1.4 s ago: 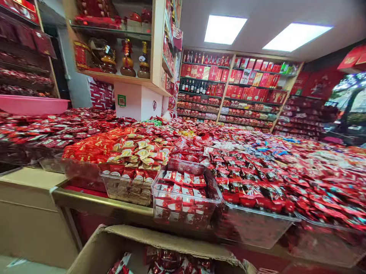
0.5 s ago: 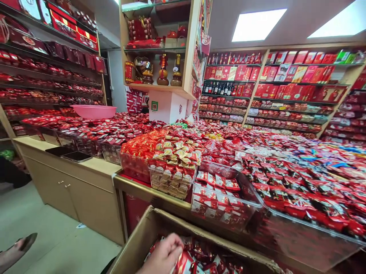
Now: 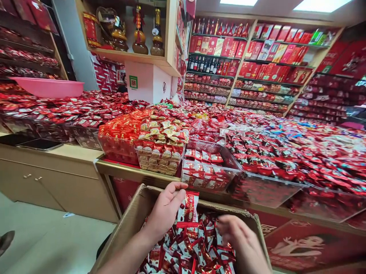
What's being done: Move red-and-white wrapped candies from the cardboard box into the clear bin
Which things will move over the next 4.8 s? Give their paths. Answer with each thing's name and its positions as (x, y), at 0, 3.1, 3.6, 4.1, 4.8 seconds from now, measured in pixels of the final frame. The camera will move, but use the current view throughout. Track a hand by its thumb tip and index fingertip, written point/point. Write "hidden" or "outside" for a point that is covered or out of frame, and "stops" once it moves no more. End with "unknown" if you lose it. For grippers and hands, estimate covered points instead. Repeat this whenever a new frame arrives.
red-and-white wrapped candy: (188, 209) hidden hidden (184, 222) (193, 204)

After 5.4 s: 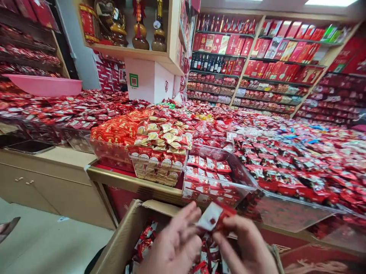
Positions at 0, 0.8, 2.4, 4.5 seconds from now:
red-and-white wrapped candy: (199, 198) (200, 168) hidden hidden
left hand: (197, 229)/(197, 202) (193, 174)/(194, 171) (178, 272)/(186, 255) (173, 264)/(172, 263)

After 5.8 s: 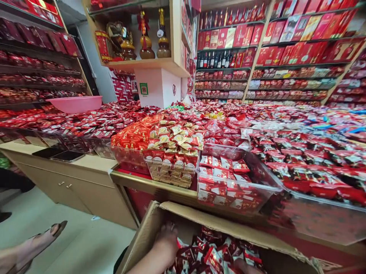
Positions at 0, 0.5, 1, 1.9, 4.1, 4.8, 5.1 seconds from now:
small stack of red-and-white wrapped candies: hidden hidden hidden (211, 260) (199, 251) (223, 242) (224, 237)
left hand: (174, 252)/(177, 228) (182, 248)/(183, 224) (191, 241)/(193, 225) (215, 241)/(215, 247) (201, 222)/(203, 223) (212, 214)/(221, 227) (212, 213)/(220, 222)

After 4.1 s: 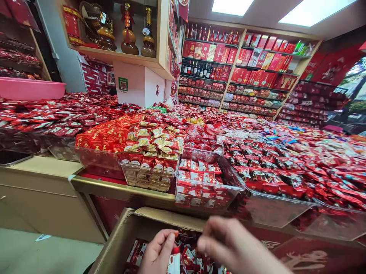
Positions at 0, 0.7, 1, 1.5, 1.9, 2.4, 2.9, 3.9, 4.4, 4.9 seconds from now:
small stack of red-and-white wrapped candies: (174, 262) (198, 248) (199, 243) (197, 237) (195, 237) (222, 160) (212, 172) hidden hidden hidden
left hand: (178, 231)/(179, 231) (189, 221)/(196, 233) (189, 220)/(196, 228) (194, 229)/(194, 217) unknown
right hand: (197, 238)/(204, 242) (201, 257)/(199, 250) (206, 250)/(201, 241) (208, 239)/(203, 230) (208, 240)/(210, 231) (231, 172)/(226, 171) (224, 180)/(220, 180) outside outside outside/(206, 263)

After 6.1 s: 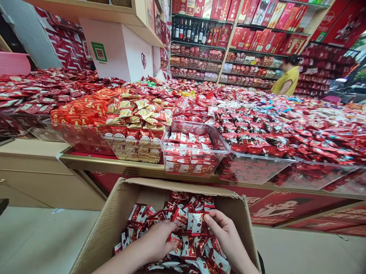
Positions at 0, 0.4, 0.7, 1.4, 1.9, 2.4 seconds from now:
red-and-white wrapped candy: (197, 223) (206, 237) (207, 246) (190, 216) hidden hidden
left hand: (176, 252)/(180, 235) (171, 268)/(177, 232) (175, 249)/(178, 222) (185, 208)/(185, 203) (148, 222)/(155, 205) unknown
right hand: (205, 217)/(203, 222) (212, 228)/(210, 230) (209, 230)/(206, 227) (202, 212)/(204, 219) (211, 216)/(211, 216) (206, 221)/(204, 221)

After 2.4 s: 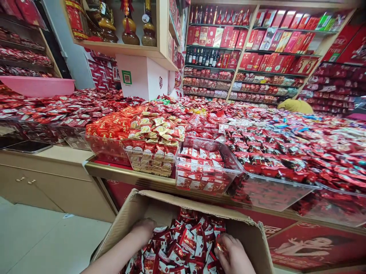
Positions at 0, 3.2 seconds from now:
right hand: (218, 247)/(216, 246) (188, 144)/(191, 146)

